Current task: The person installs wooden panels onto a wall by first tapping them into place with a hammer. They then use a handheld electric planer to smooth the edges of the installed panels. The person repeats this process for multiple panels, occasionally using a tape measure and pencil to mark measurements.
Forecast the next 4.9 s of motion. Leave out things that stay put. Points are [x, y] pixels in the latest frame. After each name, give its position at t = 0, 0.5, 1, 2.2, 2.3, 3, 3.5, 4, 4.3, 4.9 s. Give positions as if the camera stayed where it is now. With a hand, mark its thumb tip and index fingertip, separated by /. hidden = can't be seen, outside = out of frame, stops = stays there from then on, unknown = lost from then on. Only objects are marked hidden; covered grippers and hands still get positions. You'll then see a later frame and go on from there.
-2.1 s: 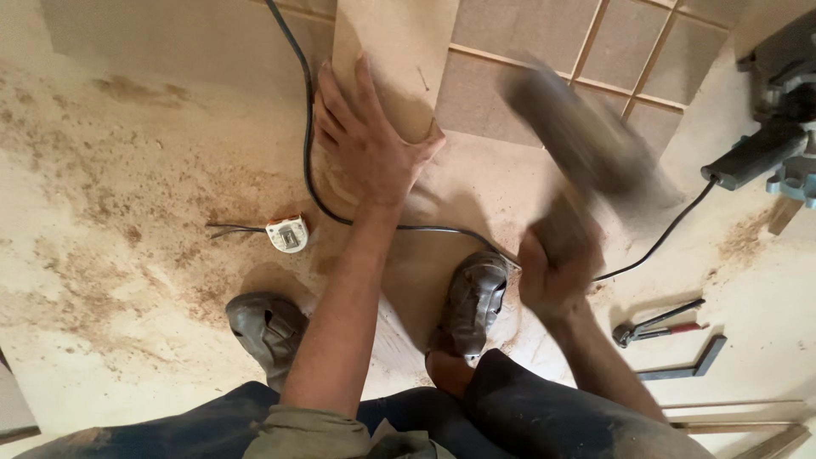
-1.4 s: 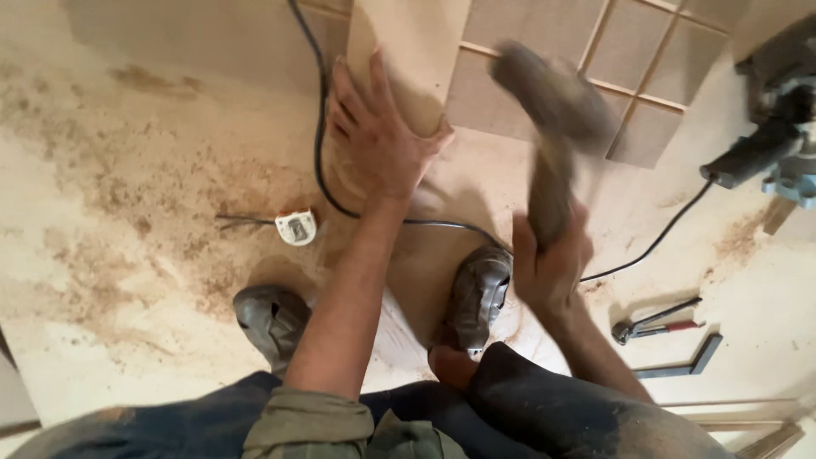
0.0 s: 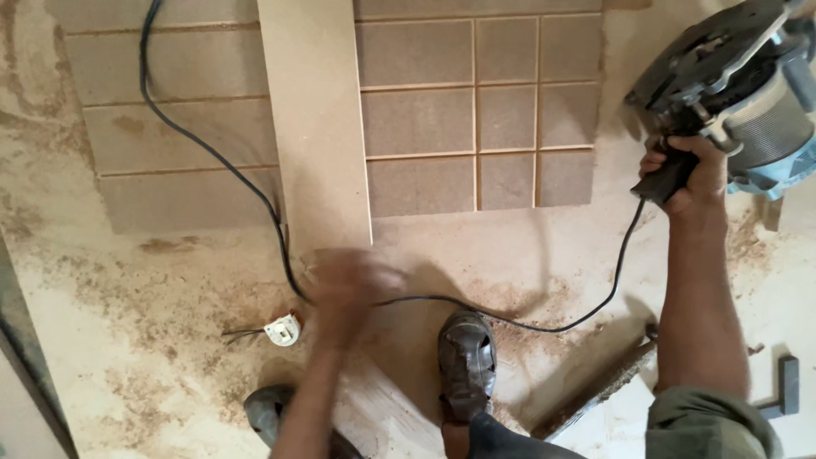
blue and gray electric router: [739, 108] [712, 133] [575, 196] [459, 216] [460, 210] [442, 232] [447, 236] [448, 245] [449, 231] [442, 200]
black power cord: [291, 280] [271, 326] [142, 314] [230, 291] stops
left hand: [371, 267]/[350, 252] [377, 304]/[396, 293] [223, 362]/[244, 318] [363, 186]/[362, 207] [360, 187]/[362, 207] [365, 195]/[365, 215] [354, 193]/[365, 219] [354, 191]/[362, 216] [352, 174]/[361, 196] [348, 142]/[356, 165]
right hand: [675, 137]/[664, 131] [659, 233]/[653, 203] [545, 294]/[561, 261] [489, 225]/[507, 212] [489, 217]/[508, 210] [483, 224]/[490, 191] [485, 214]/[497, 197] [491, 218]/[492, 203] [492, 202]/[499, 191] [488, 177]/[496, 156]

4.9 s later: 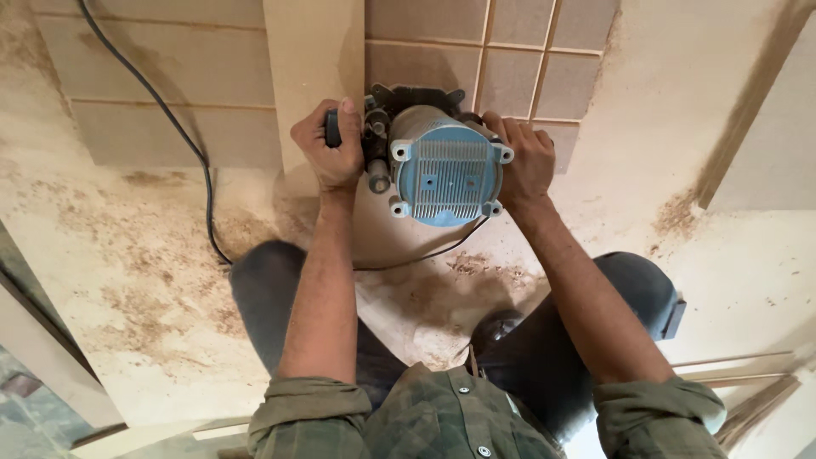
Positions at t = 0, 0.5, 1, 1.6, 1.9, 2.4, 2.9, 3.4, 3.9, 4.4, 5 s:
blue and gray electric router: [433, 159] [441, 122] [442, 100] [443, 77] [450, 66] [452, 40] [461, 21] [461, 12] [460, 7] [455, 5] outside
left hand: [349, 99]/[353, 120] [347, 51]/[351, 83] [346, 20]/[351, 55] outside/[351, 24] outside/[349, 17] outside outside outside outside outside outside
right hand: [478, 139]/[489, 119] [488, 106]/[497, 91] [496, 81]/[502, 70] [490, 64]/[505, 50] [499, 55]/[508, 27] [509, 31]/[516, 9] [513, 17]/outside [510, 5]/outside [481, 8]/outside [473, 15]/outside outside

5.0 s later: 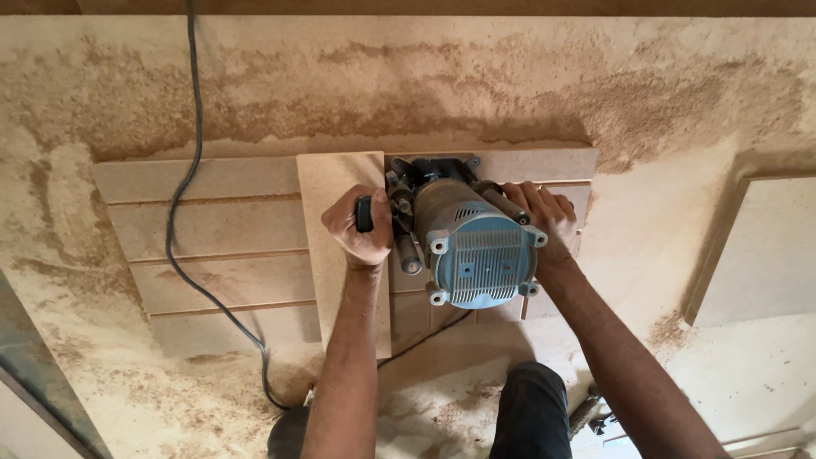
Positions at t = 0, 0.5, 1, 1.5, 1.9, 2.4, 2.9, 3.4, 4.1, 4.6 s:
blue and gray electric router: [462, 236] [461, 230] [465, 278] [451, 368] [452, 367] [452, 348] [454, 322] [457, 269] [463, 239] [463, 223]
left hand: [377, 189]/[379, 201] [376, 182]/[377, 195] [394, 239]/[386, 270] [389, 339]/[388, 353] [389, 339]/[387, 348] [386, 317]/[383, 326] [383, 288]/[382, 300] [380, 235]/[381, 248] [381, 193]/[379, 210] [379, 170]/[377, 188]
right hand: [489, 212]/[491, 190] [492, 205]/[500, 190] [501, 270]/[508, 244] [488, 353]/[490, 334] [483, 344]/[479, 327] [488, 320]/[489, 301] [488, 289]/[495, 273] [492, 239]/[501, 234] [494, 208]/[504, 198] [495, 190]/[507, 178]

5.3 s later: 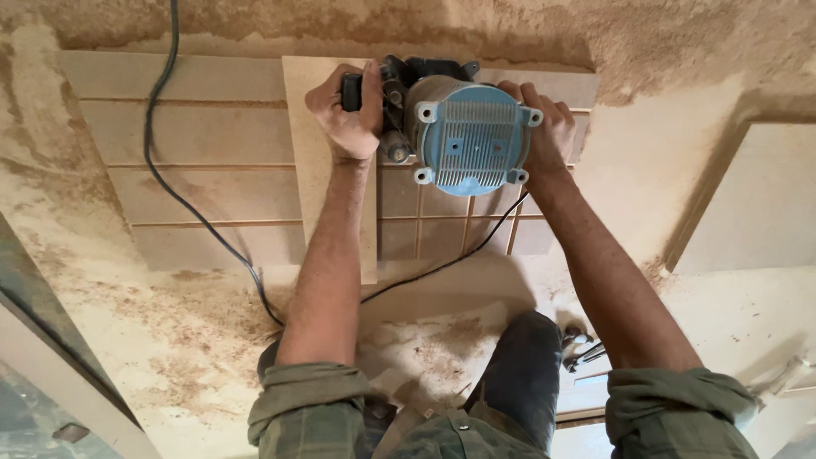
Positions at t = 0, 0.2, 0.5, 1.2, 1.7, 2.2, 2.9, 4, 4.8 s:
blue and gray electric router: [455, 128] [453, 124] [454, 107] [430, 293] [434, 269] [437, 243] [450, 147] [451, 117] [610, 246]
black power cord: [260, 288] [260, 288] [260, 288] [260, 288] [260, 288] [260, 288] [260, 288] [260, 288] [275, 263]
left hand: [371, 58]/[368, 83] [370, 51]/[369, 80] [388, 22]/[379, 53] [370, 254]/[371, 271] [371, 228]/[370, 241] [368, 201]/[365, 217] [366, 86]/[365, 108] [389, 65]/[367, 59] [291, 287]/[259, 284]
right hand: [490, 110]/[503, 93] [496, 109]/[502, 91] [497, 103]/[499, 77] [466, 276]/[466, 254] [477, 246]/[477, 223] [479, 226]/[479, 196] [483, 127]/[498, 116] [497, 124]/[495, 81] [549, 272]/[550, 264]

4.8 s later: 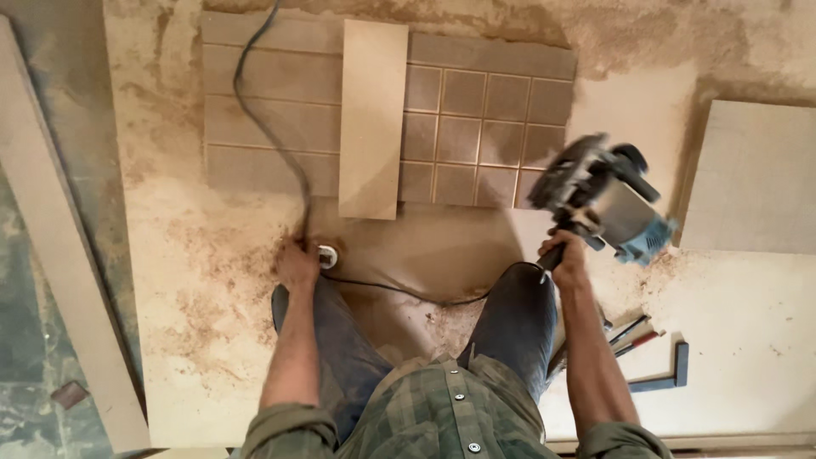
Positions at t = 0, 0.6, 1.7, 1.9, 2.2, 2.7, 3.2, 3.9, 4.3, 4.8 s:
hammer with wooden handle: [571, 319] [571, 319] [571, 319] [571, 319] [570, 349] [569, 334] [340, 232] stops
blue and gray electric router: [606, 201] [624, 226] stops
narrow pale wooden guide board: [372, 120] [372, 120] [399, 124] [409, 159] [407, 172] [399, 175] [410, 174] [410, 185] [408, 186] [414, 183]
black power cord: [306, 217] [538, 148] [527, 162] stops
left hand: [317, 237]/[289, 234] [486, 149]/[483, 102] [383, 201]/[365, 192] [372, 227]/[370, 206] [384, 253]/[316, 222] [342, 206]/[315, 206] [346, 214]/[332, 213] stops
right hand: [553, 229]/[553, 225] [575, 240]/[586, 235] [547, 335]/[558, 328] [542, 337]/[584, 345] [556, 327]/[591, 334] [588, 323]/[598, 311] [387, 238]/[394, 223] [385, 240]/[393, 222] [388, 240]/[394, 223] [379, 239]/[387, 222]

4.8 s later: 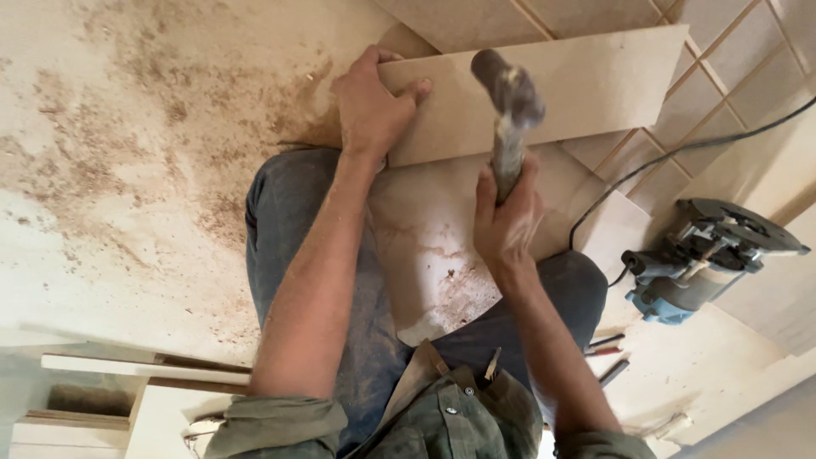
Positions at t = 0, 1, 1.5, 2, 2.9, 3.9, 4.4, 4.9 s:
hammer with wooden handle: [509, 147] [564, 232] [543, 183] outside outside [517, 107] [502, 231] [506, 231]
narrow pale wooden guide board: [542, 92] [536, 88] outside outside outside outside outside outside
left hand: [425, 88]/[394, 63] [475, 152]/[518, 45] outside outside outside outside outside outside
right hand: [483, 159]/[503, 137] [560, 212]/[551, 204] [539, 168]/[532, 158] outside outside [496, 130]/[524, 118] [482, 223]/[516, 233] [458, 196]/[481, 184]

